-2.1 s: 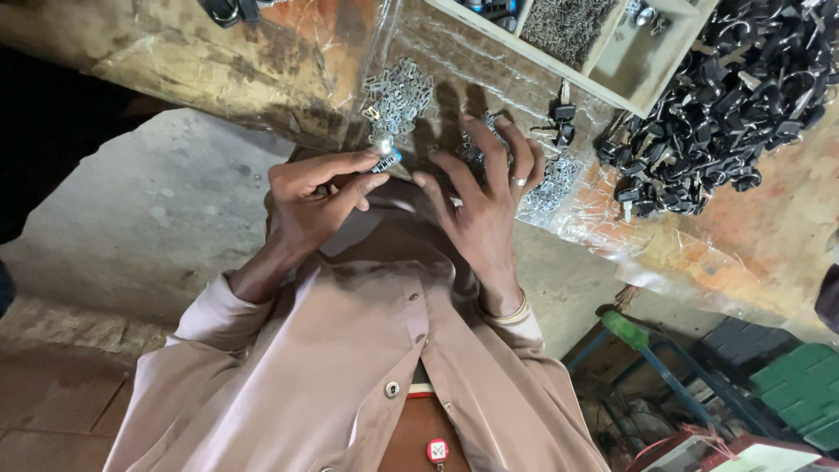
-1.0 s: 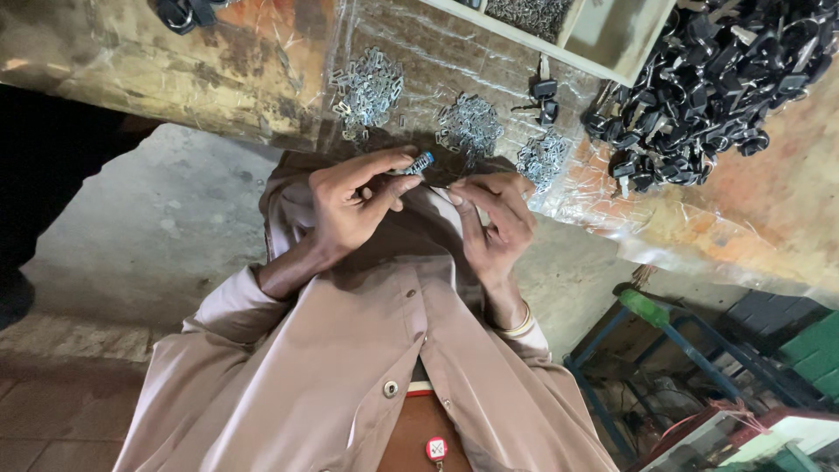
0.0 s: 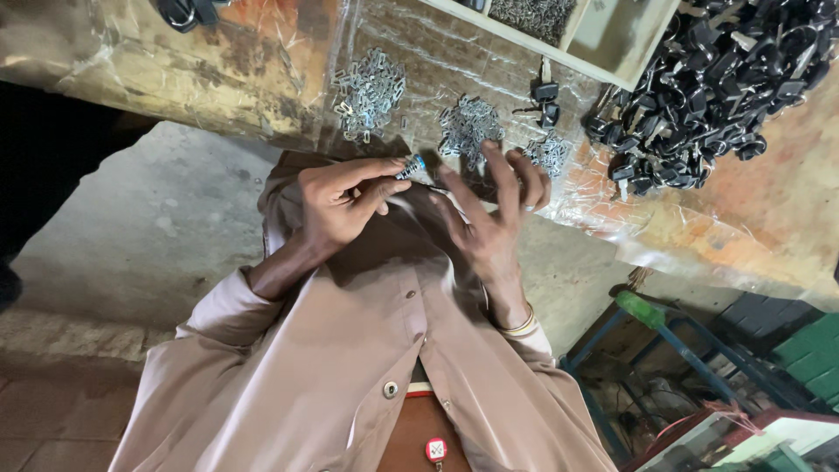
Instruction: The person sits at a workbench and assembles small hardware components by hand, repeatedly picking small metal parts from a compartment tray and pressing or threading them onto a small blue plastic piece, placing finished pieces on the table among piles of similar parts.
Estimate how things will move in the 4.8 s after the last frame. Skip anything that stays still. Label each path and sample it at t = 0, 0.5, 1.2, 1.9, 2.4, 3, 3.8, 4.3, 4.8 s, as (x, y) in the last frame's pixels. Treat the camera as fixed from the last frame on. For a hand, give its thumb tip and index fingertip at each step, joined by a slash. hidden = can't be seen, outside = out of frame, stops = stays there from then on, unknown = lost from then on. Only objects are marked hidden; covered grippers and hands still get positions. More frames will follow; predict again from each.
blue-tipped lock cylinder: (410, 168) (430, 176) (433, 186) (424, 174) (432, 179) (433, 189) (426, 171) (459, 202) hidden
black-headed keys on a ring: (545, 101) (545, 101) (545, 101) (545, 101) (545, 101) (557, 114) (513, 172) hidden hidden
left hand: (393, 178)/(396, 164) (415, 190)/(418, 170) (416, 199)/(418, 182) (407, 186)/(413, 167) (404, 196)/(414, 183) (432, 197)/(436, 173) (415, 170)/(430, 154) (439, 199)/(436, 170) (435, 192)/(428, 157)
right hand: (435, 193)/(446, 175) (450, 191)/(455, 179) (457, 199)/(474, 179) (446, 198)/(443, 178) (428, 196)/(448, 167) (546, 100)/(565, 99) (501, 172)/(514, 156) (499, 211)/(481, 196) outside

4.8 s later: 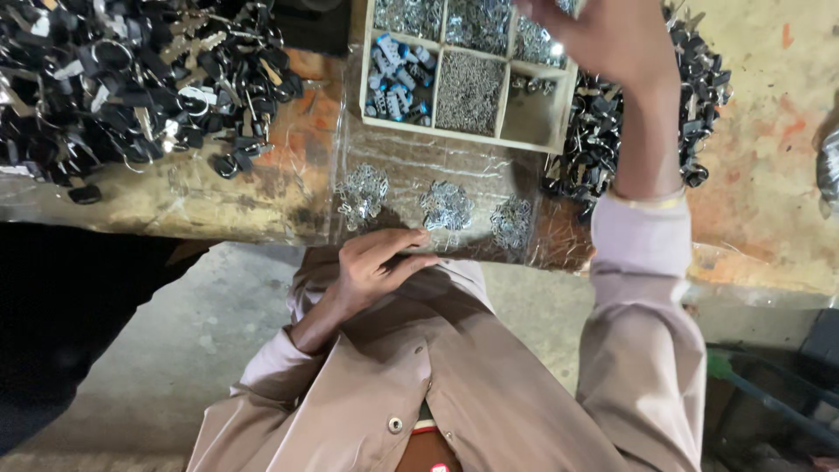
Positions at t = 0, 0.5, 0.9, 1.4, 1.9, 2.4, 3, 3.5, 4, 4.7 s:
blue-tipped lock cylinder: hidden hidden hidden (414, 50) (451, 77) (455, 78) (463, 85) stops
black-headed keys on a ring: hidden hidden hidden (607, 191) (511, 169) (501, 160) stops
left hand: (430, 259)/(419, 232) (399, 181)/(395, 161) (398, 70)/(389, 30) (413, 58)/(415, 41) (437, 70)/(458, 61) (458, 90)/(464, 55) (461, 94)/(458, 72) stops
right hand: (537, 32)/(541, 24) (572, 189)/(578, 176) (581, 190)/(594, 174) (626, 185)/(630, 169) (526, 167)/(528, 151) (482, 107)/(489, 96) (483, 81)/(478, 75) (481, 85)/(478, 76) (477, 87)/(476, 75) (475, 98)/(473, 82)

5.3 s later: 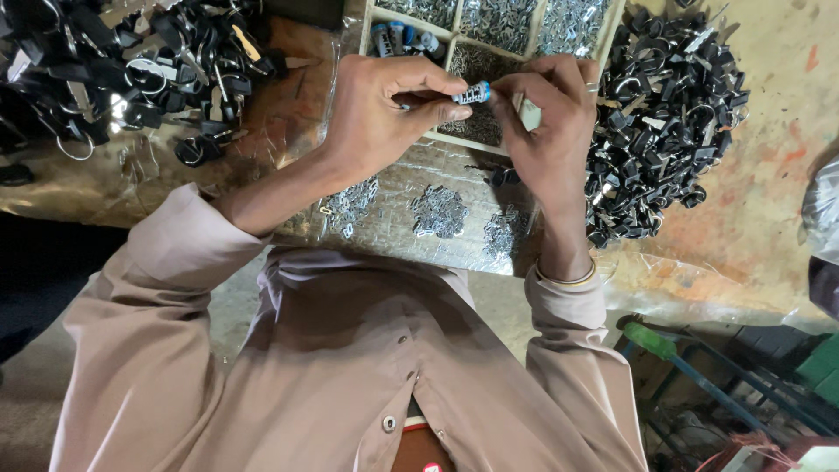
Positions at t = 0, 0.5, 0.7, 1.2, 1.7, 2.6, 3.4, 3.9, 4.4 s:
right hand: (495, 97)/(501, 88) (494, 96)/(496, 83) (481, 109)/(479, 94) (482, 101)/(484, 89) (491, 98)/(490, 88) (482, 104)/(481, 92) (484, 104)/(481, 92) (494, 101)/(499, 90) (493, 99)/(496, 89)

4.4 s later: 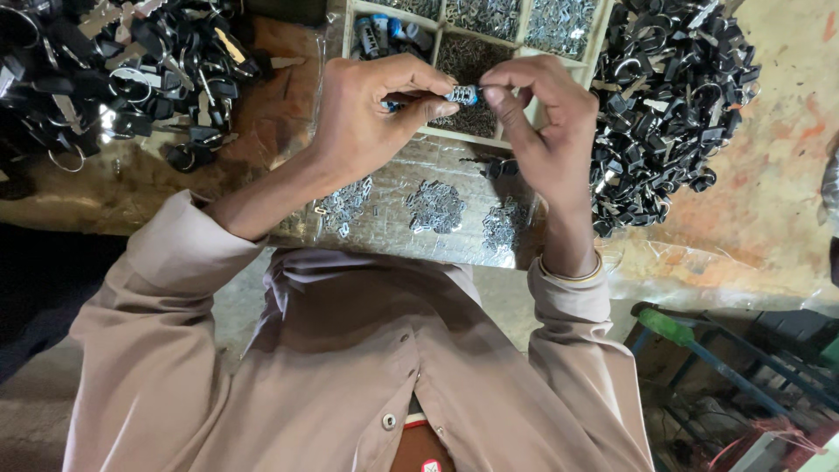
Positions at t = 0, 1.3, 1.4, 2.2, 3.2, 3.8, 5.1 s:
blue-tipped lock cylinder: (461, 94) (454, 105) (429, 143) (397, 259) (380, 246) (400, 250) (400, 248)
left hand: (447, 102)/(447, 84) (444, 113)/(435, 94) (410, 160)/(398, 142) (387, 267)/(384, 252) (374, 256)/(367, 241) (390, 260)/(387, 246) (392, 261)/(386, 246)
right hand: (485, 90)/(488, 79) (490, 213)/(505, 204) (479, 240)/(505, 241) (459, 274)/(461, 272) (399, 258)/(400, 230) (422, 260)/(421, 253) (439, 274)/(441, 268)

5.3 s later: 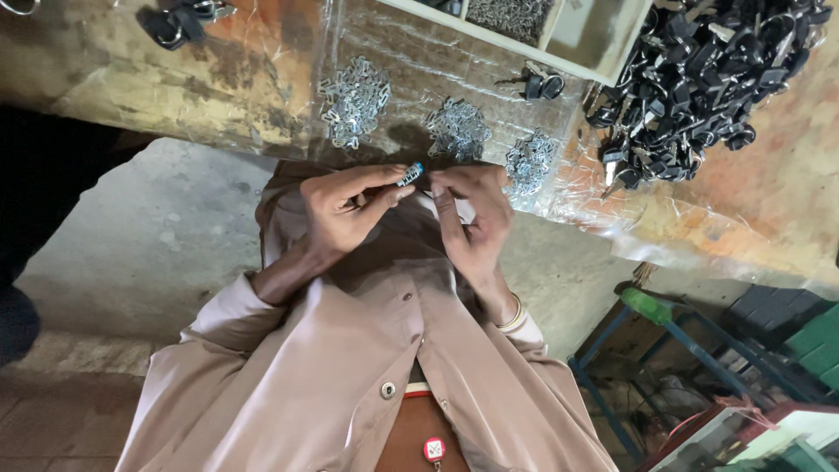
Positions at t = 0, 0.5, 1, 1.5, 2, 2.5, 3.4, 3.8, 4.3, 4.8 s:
blue-tipped lock cylinder: (410, 174) (412, 173) (364, 163) (419, 178) (435, 193) (421, 184) (429, 181) (425, 178) (409, 176) (415, 173)
left hand: (401, 189)/(397, 168) (393, 186)/(399, 173) (353, 184)/(344, 164) (409, 192)/(406, 171) (416, 205)/(418, 191) (412, 198)/(409, 179) (413, 195)/(415, 176) (408, 195)/(411, 181) (399, 190)/(396, 170) (395, 189)/(403, 177)
right hand: (436, 189)/(440, 179) (414, 194)/(423, 176) (403, 189)/(406, 181) (445, 189)/(449, 178) (456, 194)/(465, 180) (462, 210)/(487, 186) (436, 197)/(453, 182) (435, 199)/(435, 182) (435, 204)/(440, 195) (416, 201)/(431, 175)

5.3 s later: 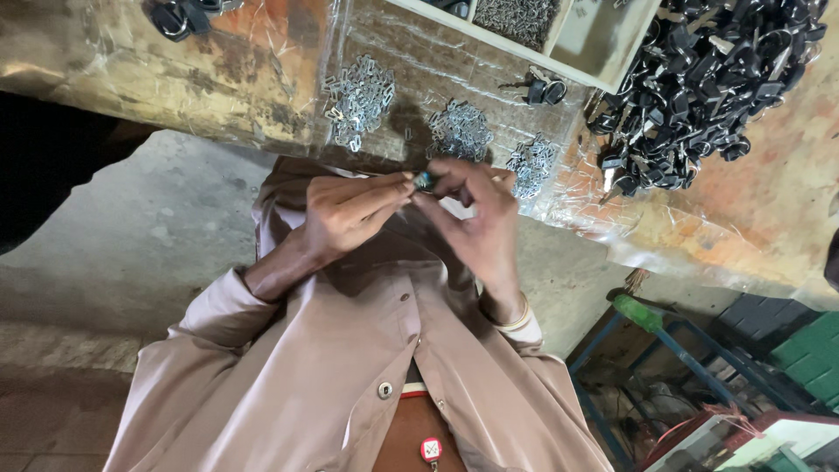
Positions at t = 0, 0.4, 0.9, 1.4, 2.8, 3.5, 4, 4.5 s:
black-headed keys on a ring: (543, 90) (542, 86) (489, 83) (532, 96) hidden hidden hidden hidden
black-headed keys on a ring: hidden hidden hidden hidden hidden (608, 130) (613, 147) (610, 131)
left hand: (405, 196)/(407, 184) (416, 204)/(422, 185) (416, 179)/(424, 162) (417, 174)/(424, 157) (427, 189)/(420, 161) (429, 37)/(430, 17) outside outside
right hand: (417, 201)/(439, 166) (511, 118)/(529, 95) (549, 119)/(563, 109) (516, 100)/(541, 88) outside (586, 116)/(609, 108) (608, 134)/(621, 120) (595, 105)/(608, 103)

